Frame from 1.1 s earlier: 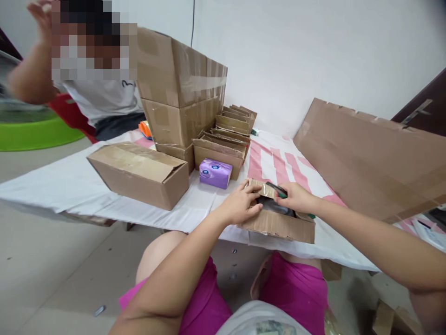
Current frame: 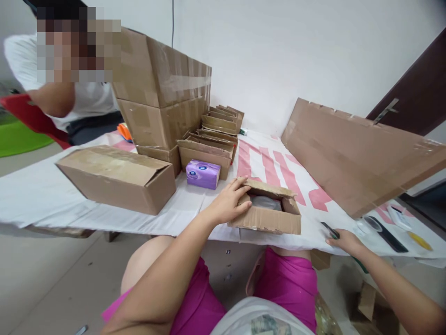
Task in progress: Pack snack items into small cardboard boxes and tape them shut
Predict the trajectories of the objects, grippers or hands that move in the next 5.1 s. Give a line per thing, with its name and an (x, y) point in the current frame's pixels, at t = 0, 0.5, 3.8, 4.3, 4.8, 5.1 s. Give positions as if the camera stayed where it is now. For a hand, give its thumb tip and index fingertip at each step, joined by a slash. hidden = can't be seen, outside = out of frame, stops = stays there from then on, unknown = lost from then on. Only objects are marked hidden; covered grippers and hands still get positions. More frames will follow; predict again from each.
green utility knife: (346, 248) (333, 244) (339, 227) (312, 227) stops
left hand: (251, 203)/(253, 189) (240, 185)/(243, 175) unknown
right hand: (327, 240)/(332, 241) (317, 219)/(318, 213) (337, 240)/(329, 232) (306, 206)/(297, 202) (270, 213)/(261, 201) (267, 209)/(262, 203)

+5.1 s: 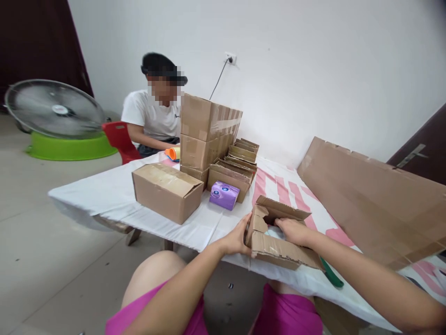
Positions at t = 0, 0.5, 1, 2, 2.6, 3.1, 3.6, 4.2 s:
small cardboard box with torn flaps: (280, 237) (272, 222) (266, 210) (271, 211) stops
pink and blue wipes pack: (276, 233) (282, 218) (324, 245) (292, 260) (302, 268) (281, 181) (296, 225) (276, 249)
right hand: (280, 237)/(275, 231) (289, 222)/(288, 205) (323, 249)/(325, 231) (311, 255)/(315, 246) (314, 285)/(326, 259) (297, 181)/(298, 170) (304, 239)/(321, 206) (278, 259)/(300, 236)

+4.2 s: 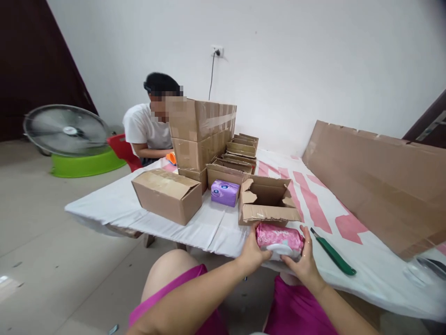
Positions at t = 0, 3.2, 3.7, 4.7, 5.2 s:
small cardboard box with torn flaps: (267, 202) hidden (239, 166) stops
small taped cardboard box: (167, 195) (167, 195) (167, 195) (167, 195) (176, 197)
pink and blue wipes pack: (280, 242) (236, 226) (241, 209) (232, 183) (233, 181)
right hand: (283, 251)/(305, 227) (240, 236)/(251, 215) (248, 229)/(256, 215) (245, 232)/(248, 220) (244, 235)/(244, 223)

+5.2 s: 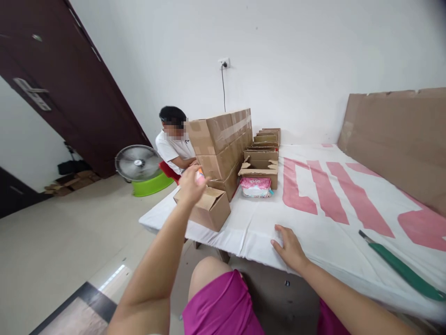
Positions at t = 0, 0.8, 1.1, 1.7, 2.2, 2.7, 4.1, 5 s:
small taped cardboard box: (208, 207) (280, 217) (284, 217) stops
left hand: (210, 180)/(204, 170) (258, 201)/(250, 203) (263, 205)/(256, 207) (250, 198)/(256, 193) (255, 203)/(254, 192) stops
right hand: (274, 240)/(274, 228) (311, 226)/(305, 215) (318, 225)/(309, 216) (315, 226)/(306, 216) (317, 227)/(308, 221) stops

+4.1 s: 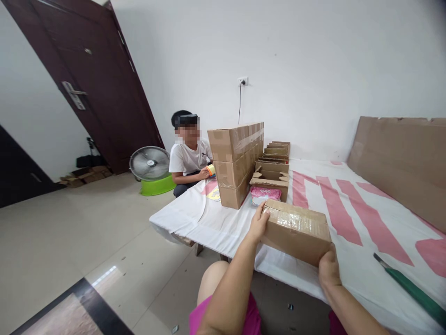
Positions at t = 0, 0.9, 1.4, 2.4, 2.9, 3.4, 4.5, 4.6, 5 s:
small taped cardboard box: (295, 232) (295, 231) (295, 232) (295, 232) (295, 232) (295, 233) (309, 237) stops
green utility knife: (412, 288) (412, 288) (412, 288) (412, 288) (412, 288) (412, 288) (413, 277) (410, 260) (324, 220)
left hand: (268, 211)/(266, 201) (268, 212)/(266, 201) (268, 213)/(267, 201) (271, 211)/(267, 204) (273, 212)/(267, 204) (274, 214)/(267, 203) (287, 221)/(281, 207) (285, 219)/(280, 211) (287, 221)/(281, 215)
right hand: (330, 244)/(321, 237) (329, 245)/(322, 237) (330, 244)/(322, 237) (329, 245)/(321, 236) (329, 246)/(321, 238) (328, 249)/(321, 241) (411, 273)/(403, 264) (409, 257)/(401, 248) (322, 219)/(309, 211)

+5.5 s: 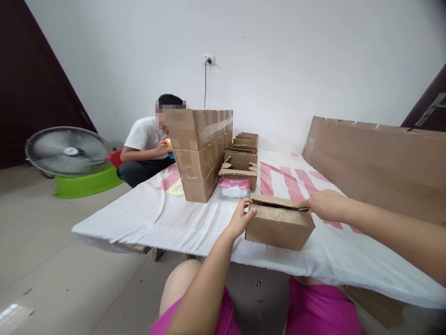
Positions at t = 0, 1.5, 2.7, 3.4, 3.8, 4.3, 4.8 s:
small taped cardboard box: (279, 222) (280, 224) (282, 221) (267, 204) (268, 205) (252, 200) (247, 197)
green utility knife: (311, 207) (335, 252) stops
gray-white plastic pouch: hidden hidden (276, 210) (320, 233) (312, 239) (307, 240) (305, 240)
left hand: (256, 209)/(252, 203) (257, 236)/(260, 212) (262, 237)/(251, 194) (237, 200)/(237, 190) (232, 194)/(244, 197) (225, 198)/(220, 184) (229, 200)/(226, 188)
right hand: (305, 209)/(300, 211) (272, 226)/(272, 223) (284, 210)/(288, 214) (319, 215)/(317, 212) (311, 230)/(308, 225) (311, 236)/(308, 230) (310, 239)/(307, 233)

